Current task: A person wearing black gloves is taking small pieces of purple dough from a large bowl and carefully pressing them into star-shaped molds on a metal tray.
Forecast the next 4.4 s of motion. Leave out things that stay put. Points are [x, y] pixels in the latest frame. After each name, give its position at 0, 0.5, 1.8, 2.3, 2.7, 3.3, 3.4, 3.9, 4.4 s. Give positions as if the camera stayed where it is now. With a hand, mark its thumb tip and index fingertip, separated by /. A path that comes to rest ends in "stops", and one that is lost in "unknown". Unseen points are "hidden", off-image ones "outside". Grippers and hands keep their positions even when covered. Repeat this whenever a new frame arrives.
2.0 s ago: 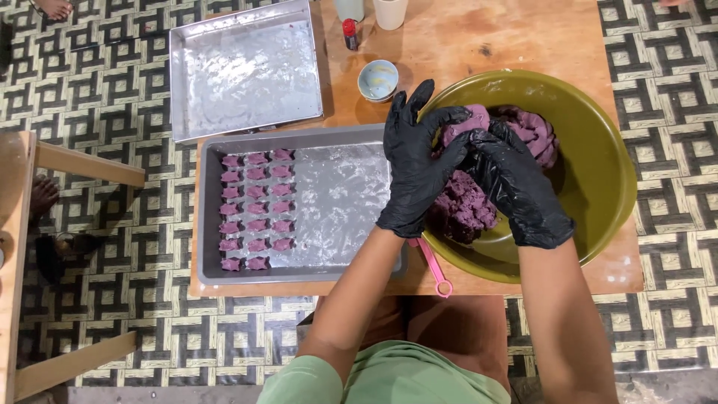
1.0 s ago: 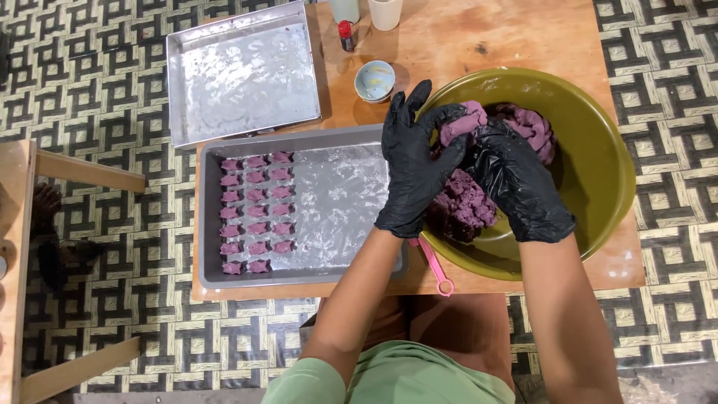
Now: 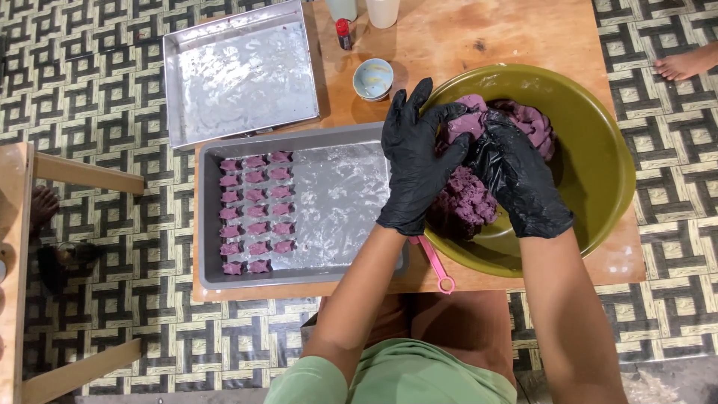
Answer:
small metal cookie cutter: [459, 125] [460, 126] [456, 115] [464, 126] [468, 128] [392, 208] [356, 233] [319, 264] [323, 262]
star-shaped purple dough piece: hidden hidden [456, 114] [464, 125] [468, 127] [391, 208] [356, 232] [319, 264] [322, 261]
purple dough scrap: [469, 113] [469, 113] [511, 121] [513, 126] [515, 131] [517, 138] stops
left hand: [470, 138]/[457, 103] [470, 136]/[454, 104] [455, 126]/[448, 104] [467, 136]/[457, 112] [465, 138]/[457, 111] [384, 222]/[373, 198] [351, 252]/[339, 229] [315, 274]/[304, 251] [324, 270]/[308, 244]
right hand: [515, 117]/[508, 100] [519, 115]/[520, 97] [488, 153]/[532, 109] [487, 120]/[485, 90] [474, 128]/[475, 109] [390, 214]/[392, 193] [368, 238]/[369, 219] [336, 268]/[332, 252] [331, 269]/[329, 245]

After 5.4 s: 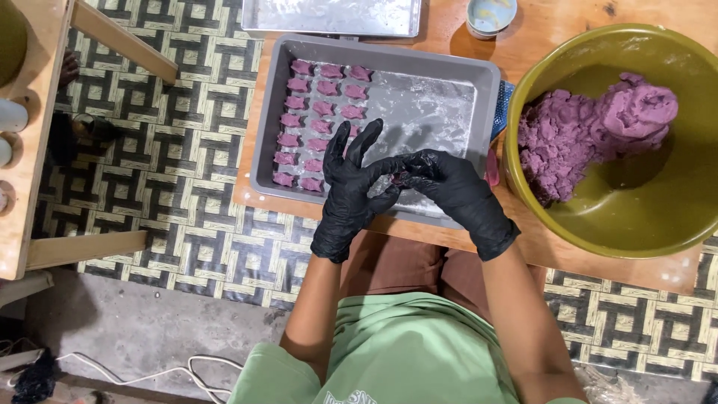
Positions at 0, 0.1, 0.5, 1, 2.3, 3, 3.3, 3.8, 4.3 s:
small metal cookie cutter: [398, 178] [397, 177] [398, 178] [397, 179] [277, 150] [278, 150] [279, 149] [279, 149] hidden
star-shaped purple dough piece: [399, 178] [398, 177] [398, 179] [397, 180] [340, 187] [336, 187] [336, 189] [343, 187] [343, 187]
left hand: [403, 182]/[392, 140] [400, 182]/[398, 149] [403, 183]/[402, 154] [404, 185]/[401, 157] [294, 150]/[265, 137] [296, 150]/[267, 135] [293, 150]/[264, 136] [297, 150]/[267, 135] [346, 154]/[320, 133]
right hand: [405, 176]/[405, 161] [402, 174]/[403, 158] [398, 175]/[393, 167] [396, 176]/[396, 170] [339, 187]/[344, 170] [332, 184]/[344, 163] [342, 188]/[352, 170] [356, 189]/[359, 181] [633, 123]/[654, 86]

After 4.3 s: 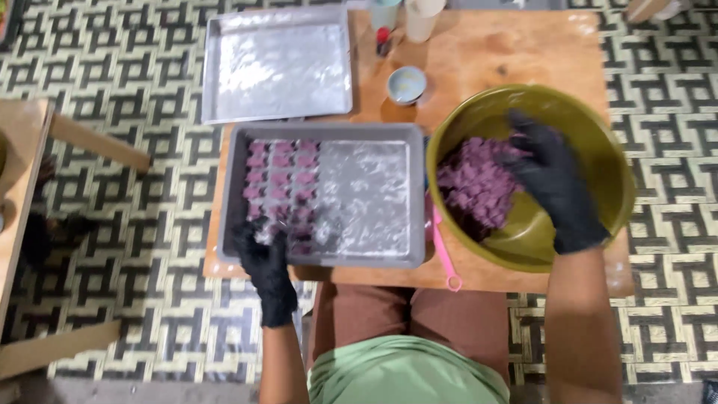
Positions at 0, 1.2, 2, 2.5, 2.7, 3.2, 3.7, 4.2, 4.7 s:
round handful of purple dough: hidden hidden [456, 159] [462, 138] [465, 133] [502, 136] [473, 139] [505, 133] [483, 133]
left hand: [280, 225]/[254, 213] [409, 232]/[401, 217] [408, 230]/[393, 209] [407, 231]/[399, 216] stops
right hand: [494, 160]/[500, 130] [466, 161]/[455, 149] [454, 166]/[452, 139] [467, 135]/[466, 123] [476, 130]/[473, 124] [516, 98]/[494, 106] [485, 119]/[489, 130] [547, 95]/[507, 89] [504, 107]/[489, 103]

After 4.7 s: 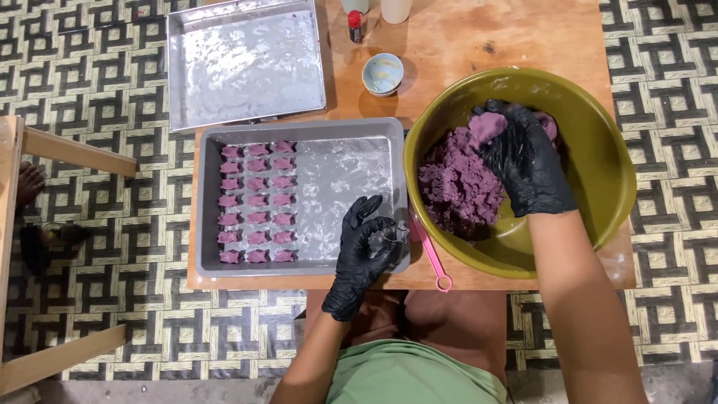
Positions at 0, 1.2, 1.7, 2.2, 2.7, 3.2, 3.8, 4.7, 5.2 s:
round handful of purple dough: [486, 128] [524, 107] [487, 147] [517, 120] [477, 127] [511, 135] [512, 120] [509, 114] [510, 132]
right hand: [509, 99]/[493, 95] [540, 100]/[508, 100] [487, 105]/[474, 127] [548, 93]/[503, 87] [522, 123]/[493, 117] [513, 99]/[496, 111] [542, 92]/[510, 120] [537, 94]/[501, 98] [523, 100]/[505, 117]

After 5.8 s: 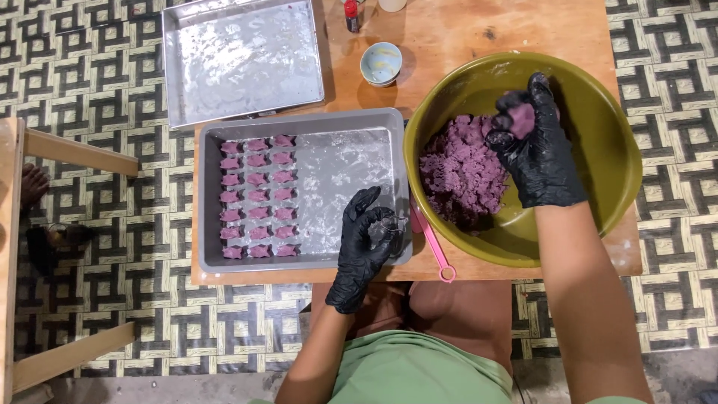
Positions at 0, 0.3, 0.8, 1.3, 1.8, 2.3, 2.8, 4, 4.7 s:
round handful of purple dough: [521, 119] [510, 117] [511, 113] [493, 103] [529, 130] [513, 95] [516, 120] [506, 96] [509, 94]
right hand: [547, 76]/[530, 95] [526, 83]/[509, 95] [536, 78]/[500, 85] [509, 95]/[493, 92] [541, 82]/[530, 108] [542, 90]/[508, 86] [553, 87]/[507, 88] [518, 89]/[508, 84] [533, 79]/[509, 74]

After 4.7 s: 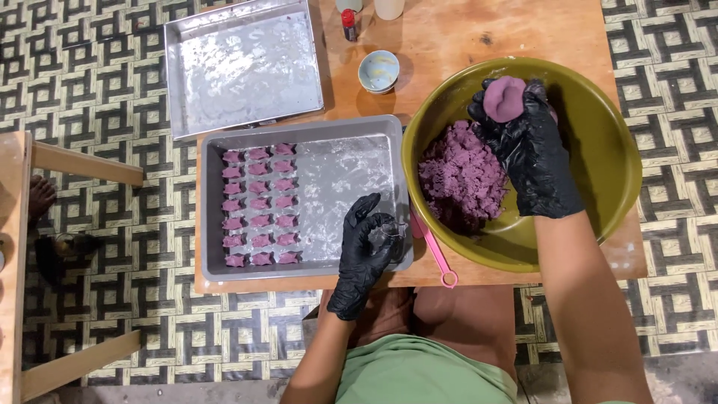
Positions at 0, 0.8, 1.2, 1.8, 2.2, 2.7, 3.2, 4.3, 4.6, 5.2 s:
round handful of purple dough: [505, 99] [512, 93] [517, 100] [532, 95] [517, 94] [516, 99] [515, 97] [522, 98] [523, 101] [517, 102]
right hand: [528, 84]/[505, 79] [501, 96]/[507, 84] [508, 95]/[509, 84] [523, 78]/[527, 73] [517, 84]/[525, 78] [523, 96]/[525, 85] [541, 90]/[534, 101] [532, 93]/[527, 91] [536, 96]/[528, 84] [547, 94]/[525, 83]

